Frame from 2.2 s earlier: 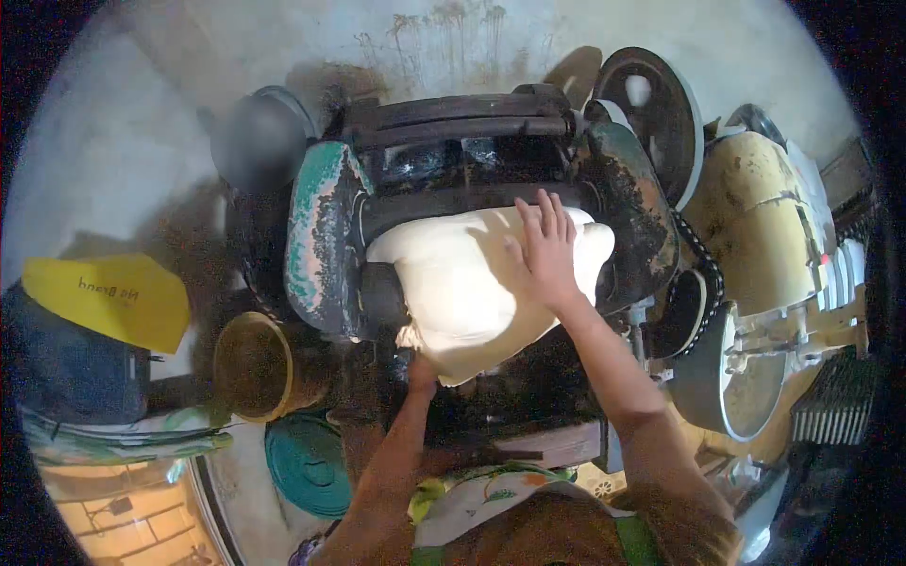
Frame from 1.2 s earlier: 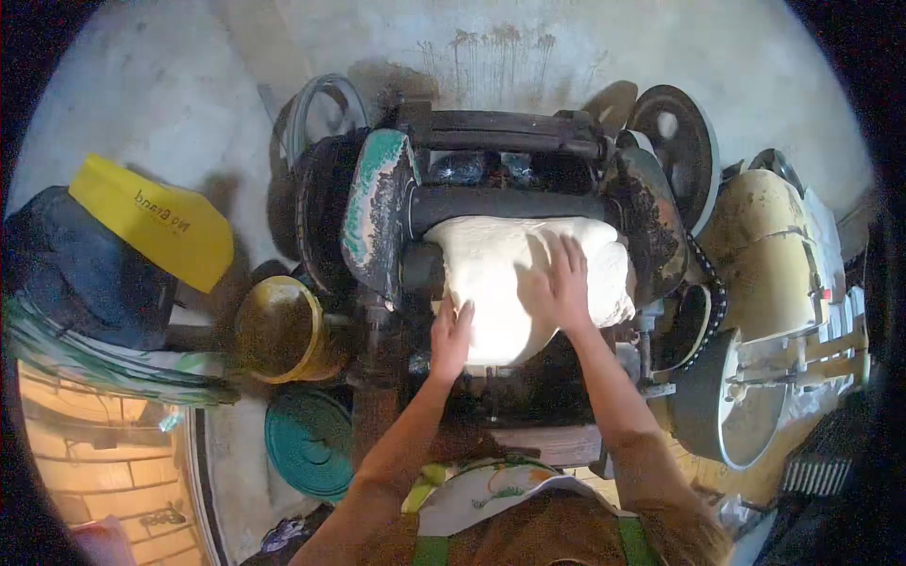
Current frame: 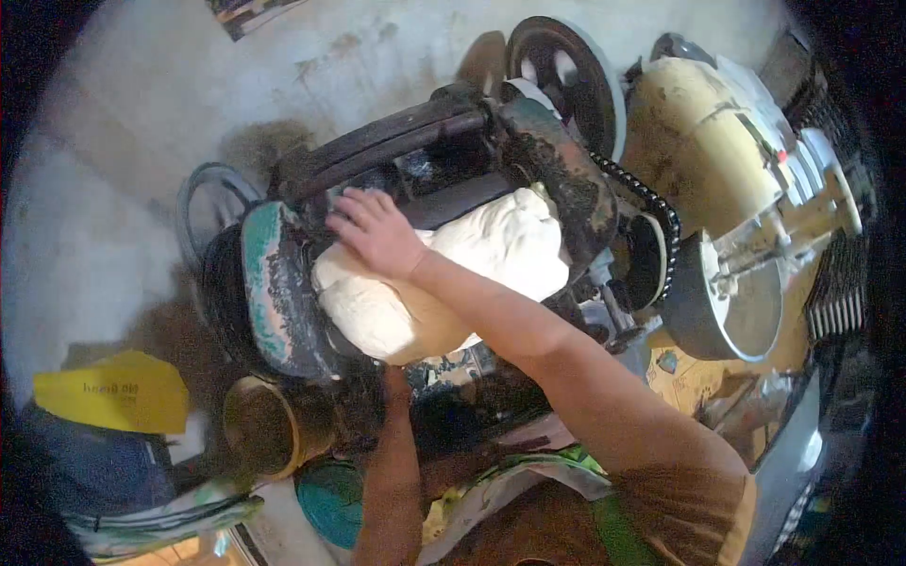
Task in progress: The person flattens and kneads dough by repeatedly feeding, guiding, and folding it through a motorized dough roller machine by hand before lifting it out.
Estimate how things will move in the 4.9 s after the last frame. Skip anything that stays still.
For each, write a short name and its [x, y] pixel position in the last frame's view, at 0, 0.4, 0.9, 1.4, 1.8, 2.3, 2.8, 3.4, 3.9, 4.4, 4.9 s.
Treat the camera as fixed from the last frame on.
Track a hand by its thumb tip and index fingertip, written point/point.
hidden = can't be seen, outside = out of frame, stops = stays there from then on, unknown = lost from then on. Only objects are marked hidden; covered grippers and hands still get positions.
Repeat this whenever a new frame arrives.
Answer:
large white dough mass: [442, 276] [445, 276] [437, 279] [439, 287] [444, 289] [450, 294] [451, 292] [458, 292] [455, 292] [445, 288] [441, 293]
left hand: [391, 351]/[390, 341] [386, 349]/[386, 336] [399, 391]/[397, 388] [379, 342]/[391, 324] [379, 340]/[396, 321] [400, 340]/[425, 321] [390, 356]/[399, 338] [412, 342]/[412, 331] [419, 338]/[438, 325] [402, 371]/[403, 359] [404, 335]/[422, 321]
right hand: [347, 238]/[341, 203] [470, 363]/[457, 330] [530, 349]/[535, 339] [538, 296]/[532, 302] [526, 281]/[516, 272] [497, 288]/[480, 289] [523, 304]/[501, 300] [508, 297]/[500, 290] [505, 293]/[486, 292] [548, 316]/[525, 312] [499, 293]/[493, 284]

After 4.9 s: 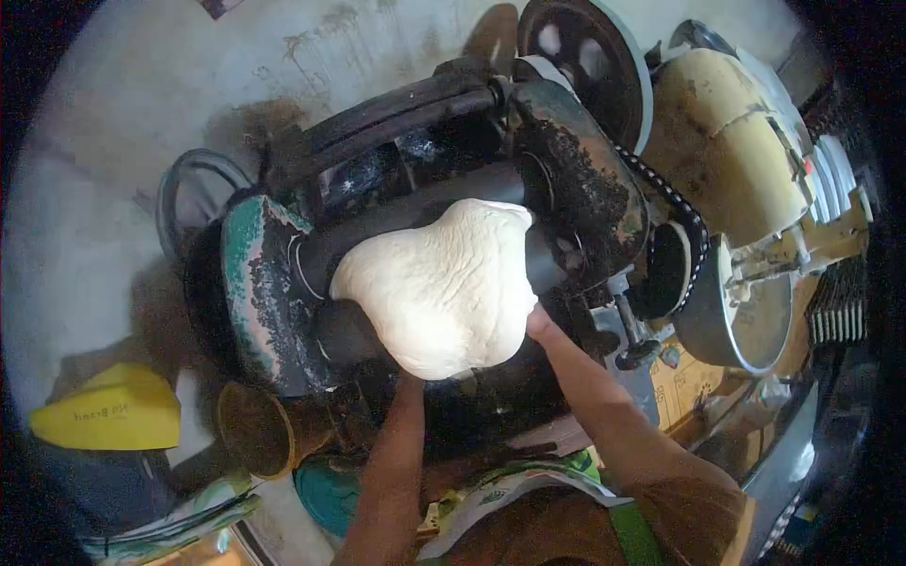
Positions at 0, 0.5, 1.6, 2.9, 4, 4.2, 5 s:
large white dough mass: [443, 290] [442, 282] [457, 275] [443, 296] [452, 309] [453, 313] [473, 277]
left hand: [402, 334]/[422, 318] [418, 328]/[437, 315] [425, 319]/[434, 302] [414, 370]/[412, 352] [429, 341]/[422, 333] [420, 340]/[417, 331] [420, 340]/[413, 333]
right hand: [506, 293]/[499, 281] [489, 287]/[477, 273] [520, 298]/[515, 286] [401, 179]/[417, 132] [417, 244]/[431, 192] [452, 336]/[452, 291] [398, 332]/[389, 280]

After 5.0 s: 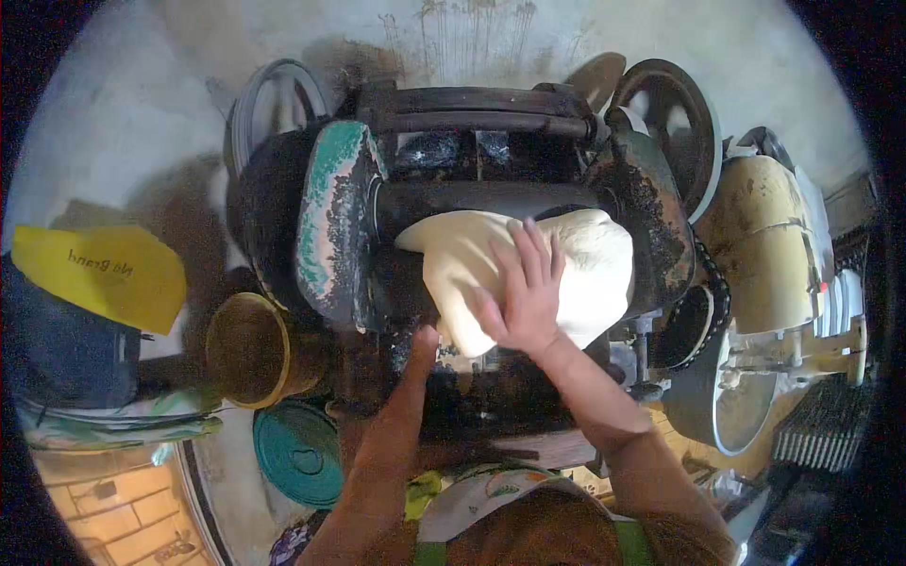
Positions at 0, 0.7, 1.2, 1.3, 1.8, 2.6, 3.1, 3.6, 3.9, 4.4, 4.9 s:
large white dough mass: [524, 276] [513, 260] [519, 266] [512, 266] [496, 263] [479, 274] [490, 273] [491, 279] [487, 276] [484, 285] [490, 277]
left hand: [436, 323]/[431, 314] [441, 324]/[438, 317] [447, 420]/[441, 399] [434, 407]/[428, 390] [406, 321]/[407, 314] [413, 344]/[419, 349] [436, 314]/[429, 292] [440, 305]/[456, 299] [434, 301]/[459, 286] [423, 322]/[427, 313] [446, 306]/[459, 292]
right hand: [487, 287]/[503, 238] [477, 203]/[496, 164] [507, 360]/[519, 318] [512, 382]/[523, 343] [541, 375]/[552, 360] [560, 346]/[554, 340] [559, 308]/[560, 296] [529, 296]/[510, 289] [547, 299]/[526, 283] [558, 337]/[552, 328] [520, 302]/[527, 282]

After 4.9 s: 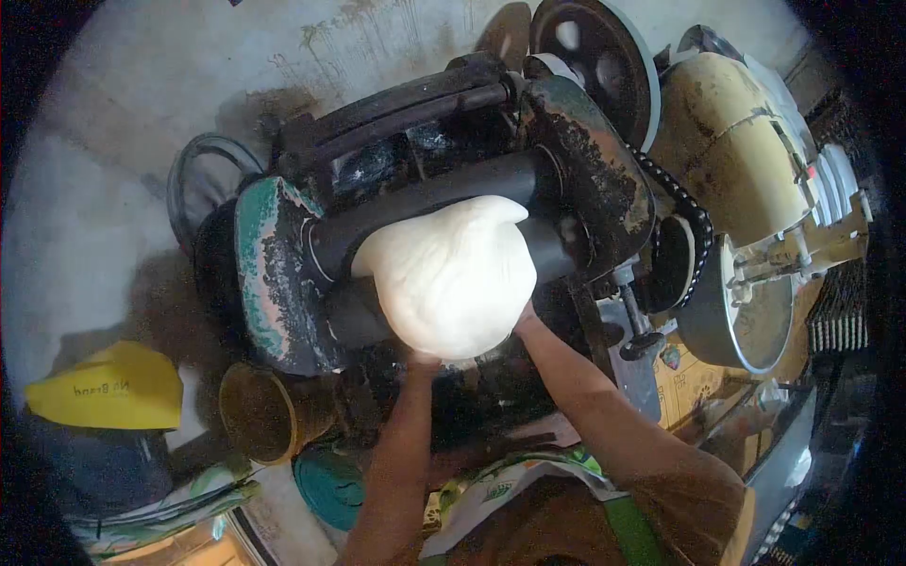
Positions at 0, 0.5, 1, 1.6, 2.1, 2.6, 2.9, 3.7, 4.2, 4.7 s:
large white dough mass: [450, 276] [449, 268] [459, 271] [447, 274] [452, 277] [463, 313] [459, 302] [448, 274] [452, 276] [456, 276]
left hand: [414, 319]/[426, 300] [401, 336]/[405, 327] [430, 323]/[409, 285] [414, 309]/[429, 296] [428, 308]/[445, 295] [435, 355]/[456, 343] [428, 346]/[440, 334] [439, 317]/[459, 302] [433, 310]/[458, 302] [407, 309]/[423, 291]
right hand: [489, 291]/[491, 267] [539, 313]/[536, 305] [515, 279]/[500, 263] [522, 292]/[520, 283] [491, 305]/[484, 296] [507, 331]/[489, 325] [514, 337]/[494, 331] [485, 304]/[476, 298] [486, 297]/[464, 295] [478, 285]/[466, 285]

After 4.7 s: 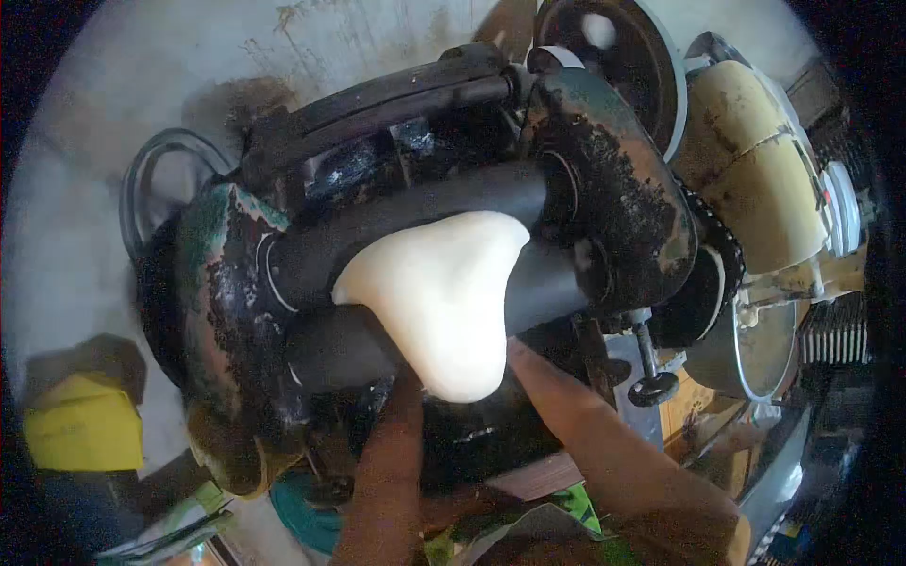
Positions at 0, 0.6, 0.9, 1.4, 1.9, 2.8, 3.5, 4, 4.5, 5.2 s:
large white dough mass: [442, 294] [452, 326] [451, 299] [437, 296] [439, 289] [436, 299] [428, 301] [439, 299] stops
left hand: [387, 329]/[404, 310] [431, 385]/[443, 373] [446, 342]/[443, 324] [435, 351]/[433, 329] [418, 346]/[424, 330] [412, 325]/[424, 309] [382, 332]/[400, 316] [418, 392]/[398, 383] [478, 395]/[465, 362] [470, 393]/[472, 365]
right hand: [466, 306]/[453, 306] [498, 369]/[485, 359] [480, 316]/[462, 313] [490, 334]/[482, 335] [481, 332]/[477, 325] [484, 308]/[464, 306] [498, 299]/[485, 295] [522, 365]/[518, 362] [461, 397]/[453, 363] [463, 385]/[447, 351]

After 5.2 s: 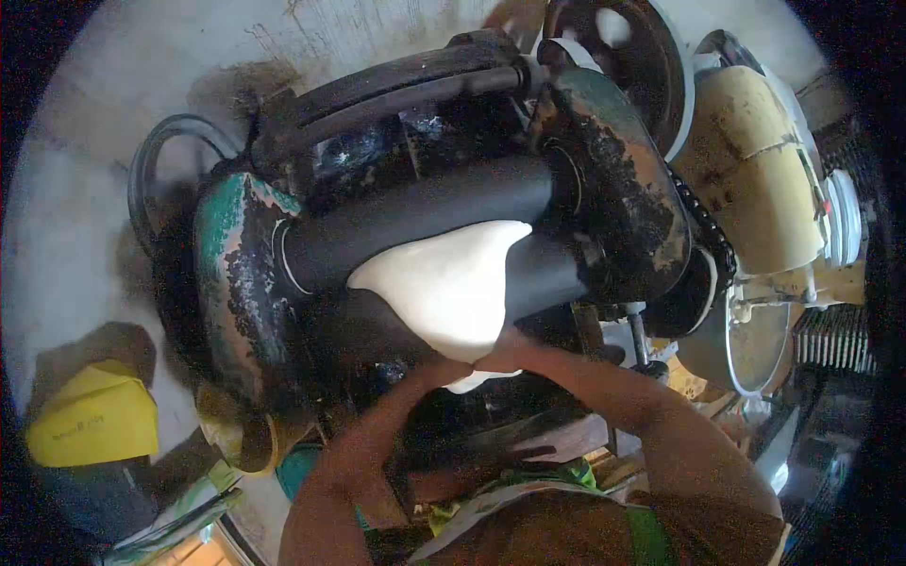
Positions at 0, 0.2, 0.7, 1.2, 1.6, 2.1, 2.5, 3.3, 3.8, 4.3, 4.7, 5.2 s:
large white dough mass: [449, 287] [451, 287] [476, 366] [471, 325] [468, 280] [461, 279] [459, 283] [459, 270] [461, 295] [455, 288] [463, 303] [506, 429]
left hand: [472, 371]/[474, 345] [468, 354]/[458, 323] [496, 419]/[491, 396] [393, 364]/[386, 351] [392, 310]/[413, 288] [417, 373]/[423, 360] [429, 333]/[425, 319] [401, 313]/[413, 295] [453, 359]/[446, 333] [435, 333]/[442, 323] [444, 368]/[451, 353] [500, 462]/[491, 428]
right hand: [467, 365]/[453, 332] [463, 359]/[450, 327] [505, 450]/[505, 404] [410, 238]/[476, 145] [516, 378]/[534, 346] [520, 334]/[519, 321] [514, 320]/[509, 309] [488, 299]/[476, 290] [495, 338]/[480, 332] [518, 371]/[484, 376] [493, 355]/[476, 347] [537, 448]/[514, 435]

